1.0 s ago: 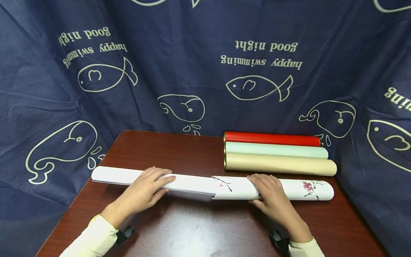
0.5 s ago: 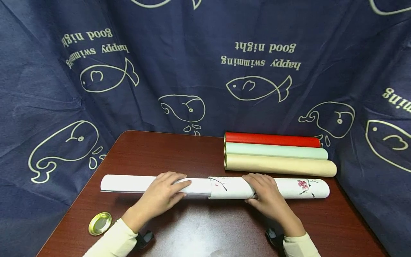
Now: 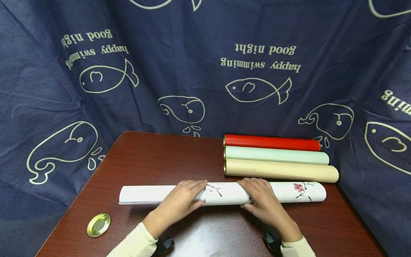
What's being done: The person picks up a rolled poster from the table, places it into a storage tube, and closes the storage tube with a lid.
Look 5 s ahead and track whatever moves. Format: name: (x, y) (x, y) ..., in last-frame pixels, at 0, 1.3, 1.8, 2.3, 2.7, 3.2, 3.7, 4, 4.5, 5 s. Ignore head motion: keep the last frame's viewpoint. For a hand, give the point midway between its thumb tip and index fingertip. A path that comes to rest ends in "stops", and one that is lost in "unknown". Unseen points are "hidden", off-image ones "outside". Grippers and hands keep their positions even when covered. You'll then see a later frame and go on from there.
white rolled poster: (164, 195) (175, 193) (184, 194) (201, 197) (202, 197) (199, 196) (205, 199) hidden hidden hidden
left hand: (209, 193) (158, 194) (178, 194) (206, 197) (209, 195) (195, 197) (207, 198) (212, 198) (206, 199) (150, 200)

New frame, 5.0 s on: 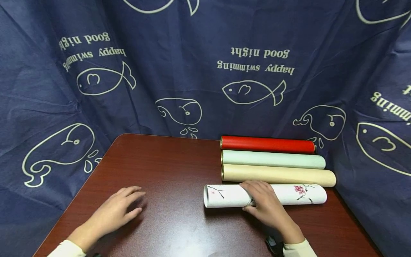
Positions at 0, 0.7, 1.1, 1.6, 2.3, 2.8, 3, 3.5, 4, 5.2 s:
white floral storage tube: (265, 195) (266, 193) (267, 194) (266, 195) (266, 193) (265, 193) (265, 194) (266, 195) (268, 197) (284, 189)
round gold metal lid: (96, 229) (98, 228) (103, 224) (154, 206) (203, 190) (203, 191) (203, 192) (204, 195) (208, 196) (226, 189)
left hand: (147, 202) (109, 228) (115, 223) (161, 205) (208, 189) (210, 191) (211, 191) (210, 192) (212, 194) (148, 213)

